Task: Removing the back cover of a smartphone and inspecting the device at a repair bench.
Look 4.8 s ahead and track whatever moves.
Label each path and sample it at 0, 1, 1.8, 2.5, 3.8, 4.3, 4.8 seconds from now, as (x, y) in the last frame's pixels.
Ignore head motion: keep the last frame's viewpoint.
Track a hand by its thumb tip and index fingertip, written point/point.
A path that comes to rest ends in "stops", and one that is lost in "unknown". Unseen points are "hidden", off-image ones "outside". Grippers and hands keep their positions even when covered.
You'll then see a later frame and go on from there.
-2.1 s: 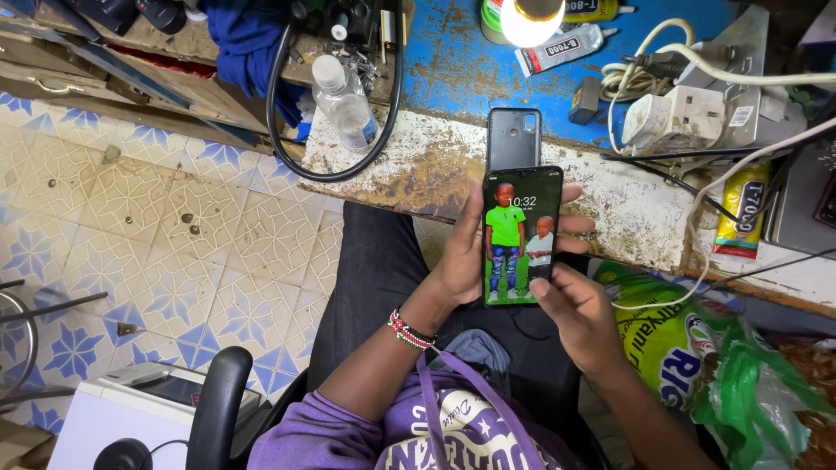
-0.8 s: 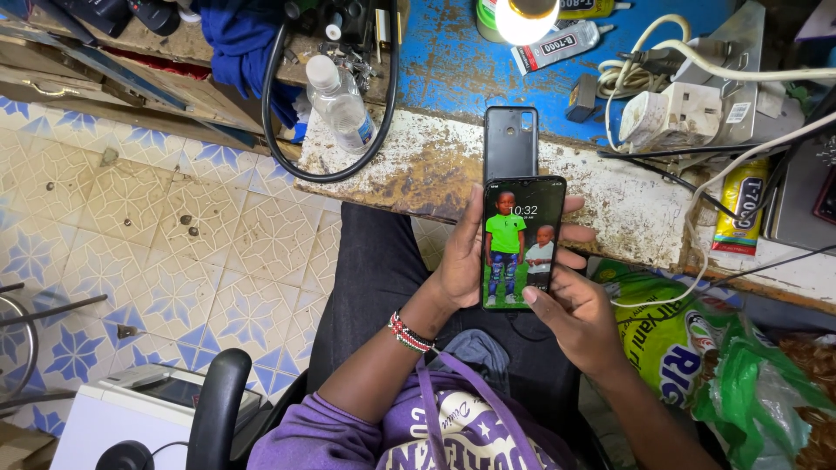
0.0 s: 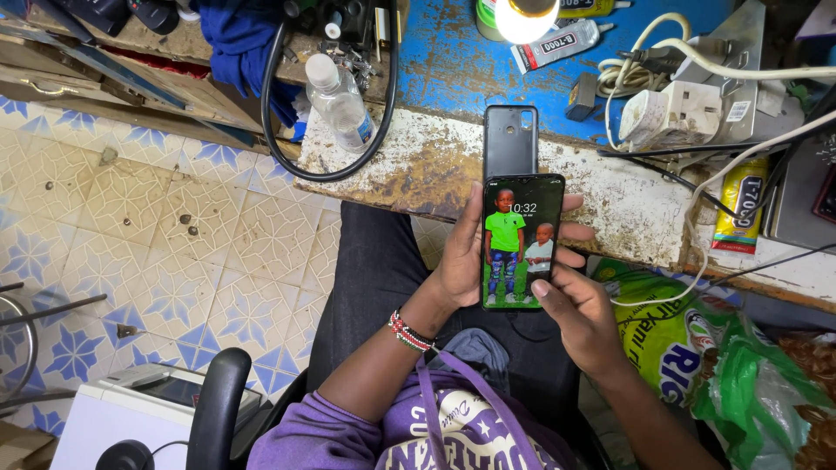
right hand: (538, 286)/(517, 270) (543, 280)/(522, 258) (533, 289)/(515, 264) (517, 298)/(513, 264) (532, 291)/(521, 256) (514, 302)/(518, 248) (512, 311)/(518, 252)

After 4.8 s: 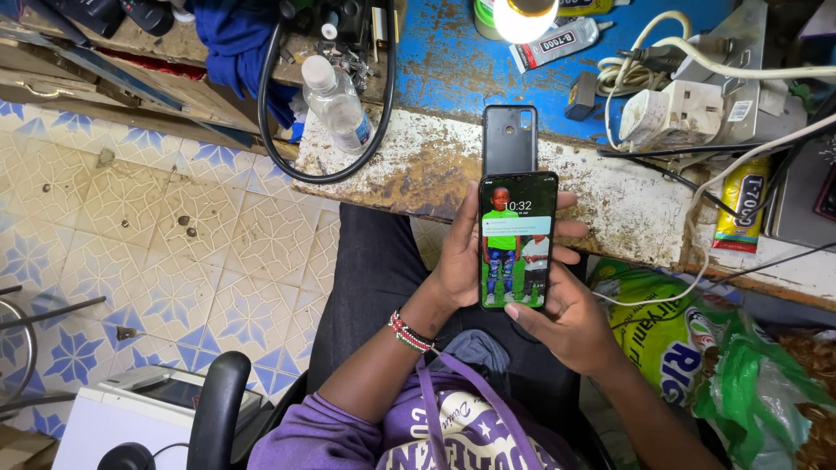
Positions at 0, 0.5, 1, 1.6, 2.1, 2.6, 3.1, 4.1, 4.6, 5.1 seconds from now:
right hand: (512, 313)/(518, 252) (520, 302)/(516, 252) (516, 306)/(518, 251) (526, 300)/(519, 253) (519, 303)/(518, 251) (519, 305)/(517, 255) (523, 303)/(520, 252) (513, 313)/(525, 248) stops

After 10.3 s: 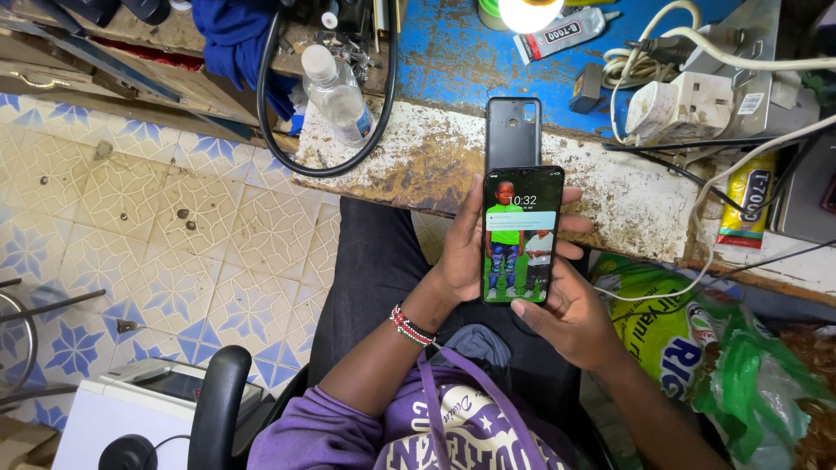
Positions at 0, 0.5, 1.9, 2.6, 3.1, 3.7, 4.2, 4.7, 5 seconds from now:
black smartphone: (521, 235) (521, 236) (501, 223) stops
left hand: (476, 184)/(575, 193) (476, 183)/(575, 191) (451, 170)/(535, 167) (450, 167)/(538, 166) (449, 169)/(550, 168) (451, 172)/(556, 172) stops
right hand: (519, 308)/(529, 243) (519, 306)/(520, 251) (535, 286)/(517, 253) (535, 289)/(517, 255) (522, 304)/(513, 271) (521, 304)/(514, 271) (519, 299)/(514, 256) stops

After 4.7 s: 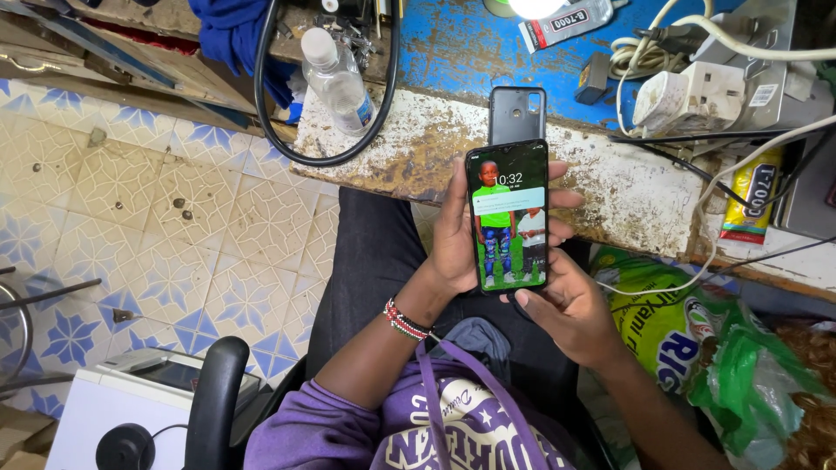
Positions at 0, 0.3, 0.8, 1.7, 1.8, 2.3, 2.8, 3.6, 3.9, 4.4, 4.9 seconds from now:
black smartphone: (508, 215) (509, 216) (509, 217) (549, 247) (553, 250) (546, 251) (549, 250) (514, 222) (536, 245) stops
left hand: (455, 164)/(563, 165) (458, 162)/(565, 166) (457, 161)/(564, 166) (525, 192)/(615, 218) (521, 192)/(609, 222) (510, 193)/(603, 219) (523, 207)/(604, 216) (473, 162)/(569, 185) (511, 183)/(577, 209) (526, 187)/(585, 218) (521, 186)/(596, 218)
right hand: (520, 294)/(516, 251) (518, 295)/(515, 253) (519, 297)/(513, 257) (553, 266)/(530, 252) (566, 261)/(550, 265) (539, 287)/(526, 262) (537, 284)/(525, 269) (554, 314)/(550, 267) (561, 309)/(549, 250) (562, 321)/(549, 267) (559, 325)/(543, 280)

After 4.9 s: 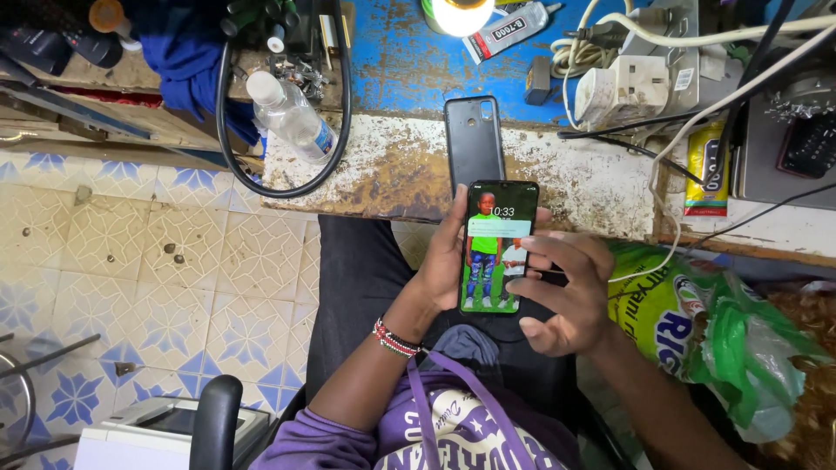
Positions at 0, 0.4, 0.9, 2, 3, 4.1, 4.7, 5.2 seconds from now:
black smartphone: (498, 247) (499, 247) (473, 231) (470, 229) (490, 241) stops
left hand: (468, 194)/(545, 214) (463, 191)/(550, 212) (426, 182)/(519, 189) (418, 182)/(513, 183) (446, 189)/(537, 204) (443, 189)/(528, 193) (453, 199)/(528, 199) (451, 196)/(527, 197)
right hand: (523, 322)/(507, 280) (538, 284)/(548, 216) (563, 254)/(548, 227) (493, 296)/(474, 271) (496, 296)/(477, 255) (511, 286)/(487, 252) (504, 289)/(481, 254) (504, 287)/(482, 252)

